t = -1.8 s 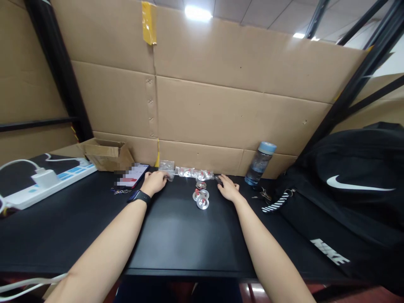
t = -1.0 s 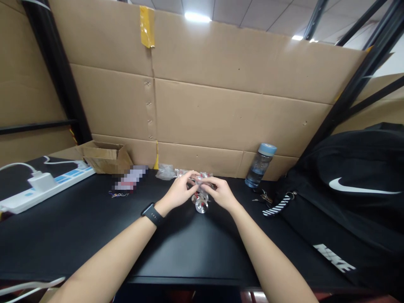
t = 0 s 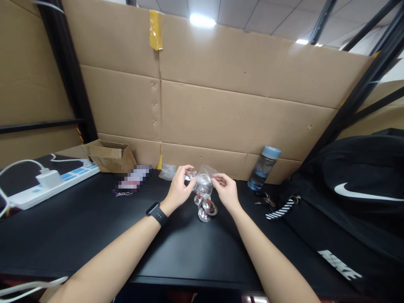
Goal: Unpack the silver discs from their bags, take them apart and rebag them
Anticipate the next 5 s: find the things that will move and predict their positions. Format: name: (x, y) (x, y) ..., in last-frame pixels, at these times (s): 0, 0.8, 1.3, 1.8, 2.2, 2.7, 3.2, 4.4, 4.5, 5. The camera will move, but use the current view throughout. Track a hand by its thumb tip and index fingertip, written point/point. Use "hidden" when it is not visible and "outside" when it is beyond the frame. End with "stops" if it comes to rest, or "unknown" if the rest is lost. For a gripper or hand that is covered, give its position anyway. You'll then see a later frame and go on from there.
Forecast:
clear plastic bag: (205, 178) (169, 171) (166, 171) (166, 171) (166, 171) (166, 171) hidden hidden hidden hidden
clear plastic bag: hidden (207, 179) (217, 180) (219, 188) (203, 183) (205, 178) (190, 165) (168, 169) (168, 172) (165, 172)
clear plastic bag: hidden hidden hidden hidden hidden hidden hidden (202, 178) (202, 178) (214, 180)
left hand: (196, 180)/(197, 170) (165, 178)/(169, 177) (170, 180)/(170, 175) (188, 178)/(191, 178) (199, 179)/(202, 176) (195, 177)/(198, 170) (186, 176)/(192, 175) (162, 176)/(166, 173) (165, 181)/(169, 177) (186, 176)/(189, 175)
right hand: (212, 180)/(213, 179) (216, 189)/(212, 180) (219, 188)/(218, 180) (224, 181)/(222, 178) (210, 179)/(209, 179) (215, 173)/(212, 171) (216, 175)/(213, 174) (210, 189)/(204, 181) (210, 188)/(205, 181) (219, 178)/(215, 178)

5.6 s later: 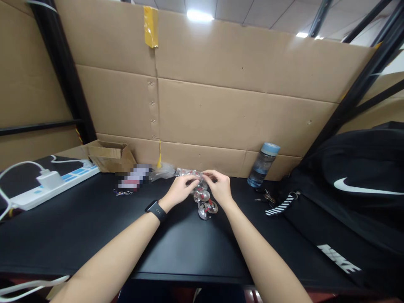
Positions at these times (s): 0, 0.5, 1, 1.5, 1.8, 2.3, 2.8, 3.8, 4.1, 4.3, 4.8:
clear plastic bag: (201, 181) (202, 174) (179, 167) (168, 170) hidden hidden hidden hidden hidden hidden hidden
clear plastic bag: hidden hidden hidden (198, 175) (197, 175) (215, 177) (211, 176) (200, 170) (196, 171) (191, 167) (167, 168)
left hand: (199, 183)/(202, 180) (190, 178)/(194, 167) (181, 176)/(184, 176) (166, 171)/(167, 170) (173, 171)/(175, 170) (177, 175)/(180, 174) (191, 179)/(192, 171) (193, 184)/(200, 183) (193, 189)/(199, 177) (181, 173)/(185, 173) (159, 173)/(167, 163)
right hand: (205, 176)/(203, 175) (208, 176)/(209, 169) (204, 179)/(203, 175) (204, 179)/(201, 175) (204, 178)/(199, 174) (217, 182)/(215, 177) (216, 172)/(217, 170) (206, 169)/(205, 170) (206, 169)/(202, 171) (206, 170)/(201, 172) (196, 177)/(193, 173)

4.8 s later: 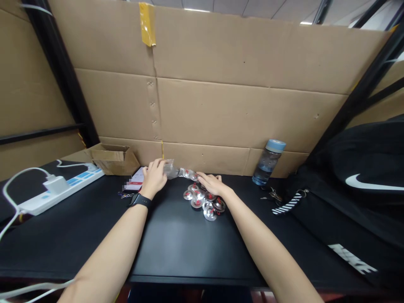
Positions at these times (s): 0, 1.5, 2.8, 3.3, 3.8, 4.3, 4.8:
clear plastic bag: (192, 175) (213, 175) (210, 170) (172, 161) (163, 171) stops
left hand: (162, 174)/(169, 164) (194, 178)/(197, 173) (195, 182)/(201, 171) (172, 170)/(177, 168) (181, 182)/(190, 175) (182, 188)/(189, 180) (182, 186)/(188, 178)
right hand: (199, 177)/(196, 173) (219, 169)/(216, 165) (217, 167)/(218, 165) (215, 180)/(213, 175) (218, 184)/(217, 184) (210, 183)/(209, 185) (213, 183)/(211, 184)

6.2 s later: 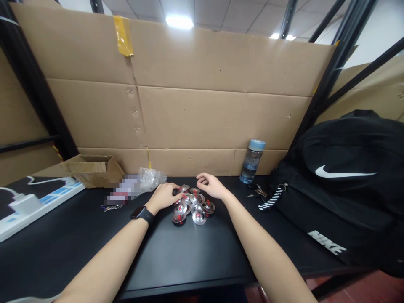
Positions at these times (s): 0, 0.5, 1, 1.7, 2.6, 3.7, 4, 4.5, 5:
clear plastic bag: (177, 190) (181, 179) (192, 187) (197, 196) (198, 179) (150, 180) stops
left hand: (183, 193)/(182, 190) (175, 179)/(179, 183) (187, 184)/(190, 180) (194, 193)/(194, 181) (194, 196)/(193, 175) (169, 187)/(175, 182) (179, 191)/(184, 188) (179, 193)/(185, 189) (181, 193)/(187, 190)
right hand: (198, 186)/(197, 180) (194, 179)/(194, 176) (193, 186)/(193, 178) (198, 184)/(196, 185) (204, 169)/(203, 170) (208, 196)/(205, 189) (205, 207)/(200, 194) (205, 203)/(199, 196) (205, 199)/(205, 199)

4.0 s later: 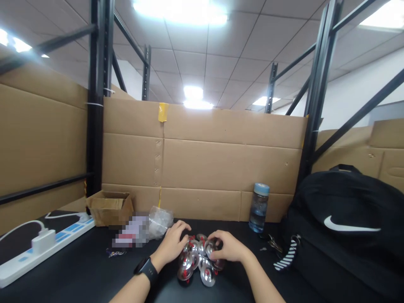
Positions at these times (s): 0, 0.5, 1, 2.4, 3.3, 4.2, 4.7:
silver disc: (212, 248) (211, 249) (214, 254) (202, 240) (230, 235) (232, 239) (232, 239)
left hand: (186, 236)/(191, 232) (187, 238)/(193, 234) (188, 239)/(195, 235) (199, 236)/(200, 239) (173, 240)/(172, 242) (197, 239)/(199, 238) (192, 245)/(193, 242)
right hand: (213, 259)/(208, 241) (213, 254)/(207, 244) (213, 249)/(213, 248) (198, 247)/(196, 230) (222, 237)/(221, 229) (199, 240)/(201, 237) (199, 252)/(199, 235)

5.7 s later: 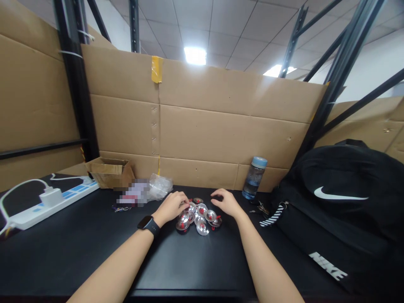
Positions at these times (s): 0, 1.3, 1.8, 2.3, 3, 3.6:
silver disc: (188, 206) (207, 190) (221, 198) hidden hidden hidden
silver disc: hidden hidden hidden (204, 206) (194, 199) (227, 199)
small red plastic piece: hidden (192, 193) (170, 204) (171, 203) hidden hidden
small red plastic piece: hidden hidden hidden (203, 206) (191, 200) (172, 202)
left hand: (189, 205)/(189, 206) (188, 196)/(187, 200) (173, 200)/(165, 207) (170, 195)/(168, 199) (193, 200)/(194, 201) (171, 202)/(169, 204)
right hand: (213, 201)/(211, 197) (204, 193)/(207, 189) (215, 203)/(217, 200) (201, 210)/(202, 205) (193, 204)/(198, 201) (223, 203)/(224, 200)

